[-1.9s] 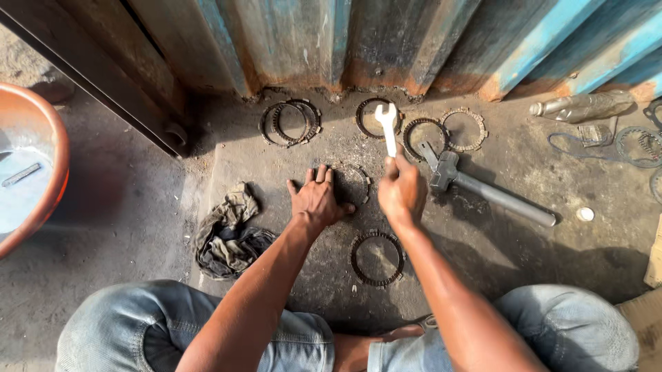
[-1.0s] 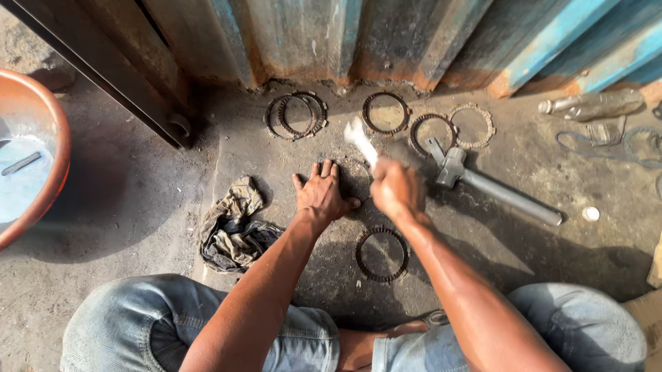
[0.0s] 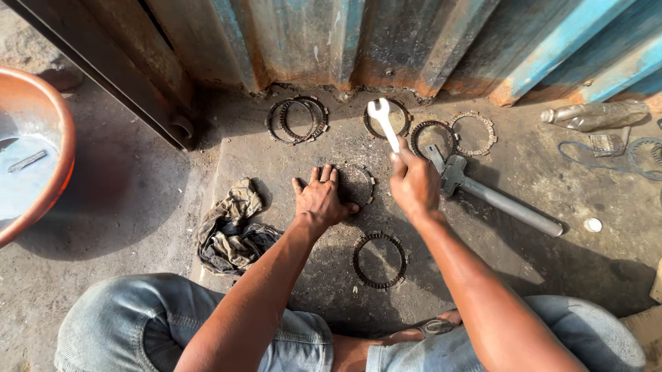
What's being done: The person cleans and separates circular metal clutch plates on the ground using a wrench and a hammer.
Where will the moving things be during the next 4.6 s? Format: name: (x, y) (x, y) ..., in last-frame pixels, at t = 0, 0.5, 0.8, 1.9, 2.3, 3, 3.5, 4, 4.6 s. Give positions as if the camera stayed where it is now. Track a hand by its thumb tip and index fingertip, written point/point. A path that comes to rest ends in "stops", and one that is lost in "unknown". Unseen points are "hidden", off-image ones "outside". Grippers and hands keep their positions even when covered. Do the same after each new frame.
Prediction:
silver open-ended wrench: (390, 132) (366, 159) (368, 157) (407, 162) (396, 154) (353, 171) (358, 174) (361, 171) (365, 138)
left hand: (354, 212)/(331, 169) (353, 211)/(330, 168) (352, 211)/(330, 166) (356, 198)/(341, 194) (327, 211)/(321, 175) (339, 208)/(323, 178) (336, 209)/(320, 177) (349, 210)/(325, 170) (344, 215)/(325, 178)
right hand: (388, 168)/(385, 175) (386, 183)/(380, 177) (385, 172)/(381, 167) (415, 179)/(413, 168) (405, 170)/(403, 163) (374, 181)/(367, 173) (380, 184)/(376, 180) (379, 183)/(375, 178) (385, 163)/(380, 158)

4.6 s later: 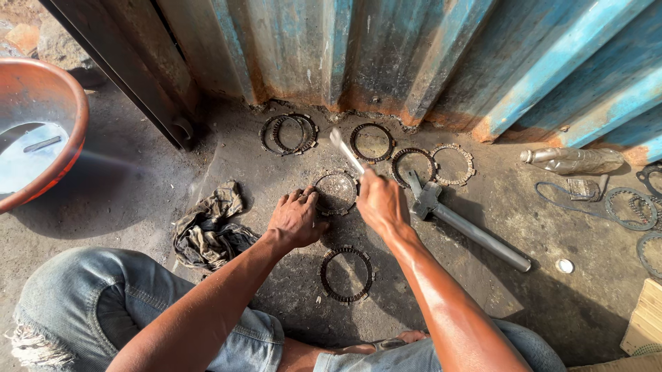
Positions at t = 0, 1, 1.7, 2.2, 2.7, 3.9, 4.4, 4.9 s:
silver open-ended wrench: (352, 158) (362, 154) (348, 175) (348, 150) (347, 183) (343, 176) (345, 145) (343, 183)
left hand: (325, 228)/(313, 191) (335, 239)/(349, 206) stops
right hand: (368, 183)/(365, 178) (379, 183)/(377, 169) (364, 193)/(360, 181) (365, 186)/(363, 166) (365, 192)/(362, 175) (366, 188)/(365, 177) (362, 183)/(361, 166) (362, 189)/(360, 169)

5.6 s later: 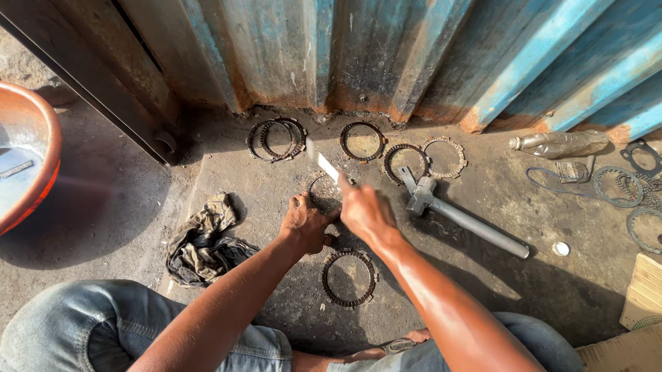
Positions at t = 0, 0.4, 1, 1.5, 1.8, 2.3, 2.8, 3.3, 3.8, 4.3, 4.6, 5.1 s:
silver open-ended wrench: (330, 169) (334, 181) (333, 154) (336, 141) (333, 146) (329, 154) (332, 186) (337, 179) (371, 183) (386, 189) (381, 160) (363, 176)
toothed metal clutch plate ring: (330, 193) (330, 193) (331, 191) (332, 191) (330, 193) (330, 194) (329, 194) (330, 196) (326, 200) (334, 217) (338, 214) (338, 205)
left hand: (331, 243)/(343, 208) (329, 241)/(342, 208) (333, 243)/(342, 210) (331, 241)/(342, 209) (331, 244)/(340, 212) (332, 244)/(341, 213) (330, 243)/(339, 210) (331, 242)/(341, 212) (333, 229)/(327, 211) (333, 255)/(334, 218) (328, 248)/(326, 216) (325, 229)/(324, 200)
right hand: (349, 186)/(345, 170) (350, 185)/(348, 170) (350, 177)/(347, 170) (355, 176)/(352, 157) (354, 179)/(346, 162) (349, 182)/(343, 162) (354, 191)/(351, 178) (355, 192)/(351, 184) (381, 189)/(381, 178) (390, 197)/(393, 183) (390, 191)/(395, 168) (371, 206)/(372, 208)

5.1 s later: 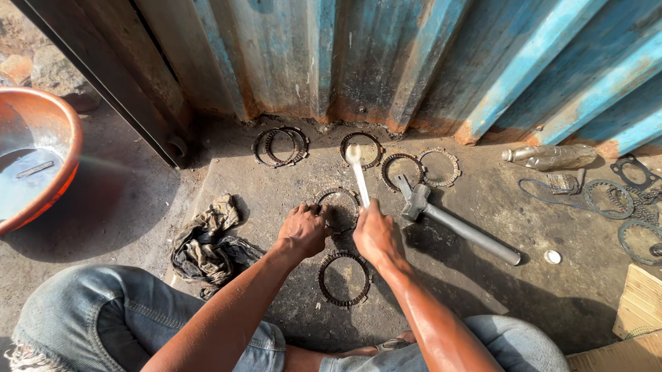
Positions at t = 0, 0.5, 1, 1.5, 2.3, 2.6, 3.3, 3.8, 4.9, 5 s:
silver open-ended wrench: (361, 183) (353, 202) (355, 202) (352, 206) (359, 191) (353, 206) (358, 205) (373, 171) (367, 163) (363, 172)
left hand: (324, 232)/(324, 205) (334, 214)/(326, 207) (343, 232)/(323, 185) (343, 232)/(315, 191) (345, 232)/(323, 183) stops
right hand: (368, 211)/(369, 213) (365, 228)/(365, 228) (362, 222)/(367, 226) (362, 214)/(364, 220) (367, 211)/(372, 214) (367, 214)/(372, 216) (368, 213)/(374, 212) (372, 206)/(377, 211) (365, 200)/(371, 196) (362, 198)/(366, 195)

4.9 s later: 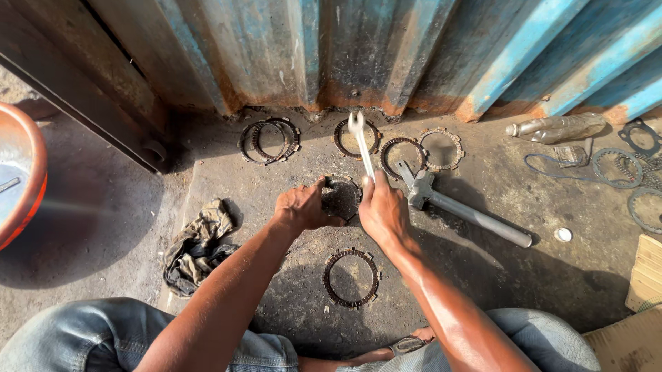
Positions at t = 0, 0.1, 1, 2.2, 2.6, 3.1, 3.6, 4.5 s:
silver open-ended wrench: (365, 153) (361, 163) (365, 159) (371, 142) (361, 143) (351, 183) (359, 175) (367, 161)
right hand: (366, 194)/(372, 188) (363, 192)/(366, 188) (366, 194)/(371, 201) (372, 184)/(374, 194) (365, 182)/(366, 195) (361, 195)/(366, 206) (370, 203)/(372, 208) (373, 191)/(373, 196)

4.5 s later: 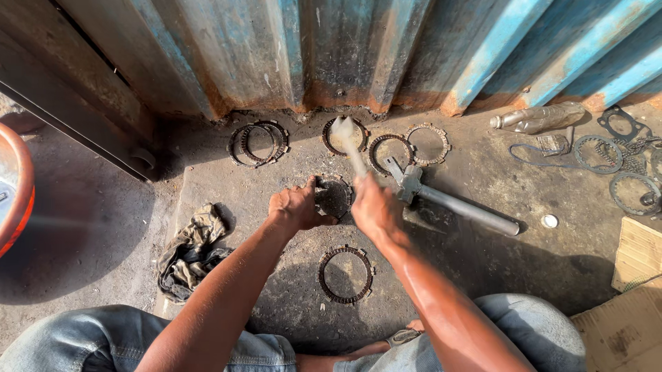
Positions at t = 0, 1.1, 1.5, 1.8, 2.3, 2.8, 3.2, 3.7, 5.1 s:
silver open-ended wrench: (355, 157) (351, 148) (346, 161) (350, 142) (343, 176) (344, 179) (342, 166) (355, 154) (360, 154)

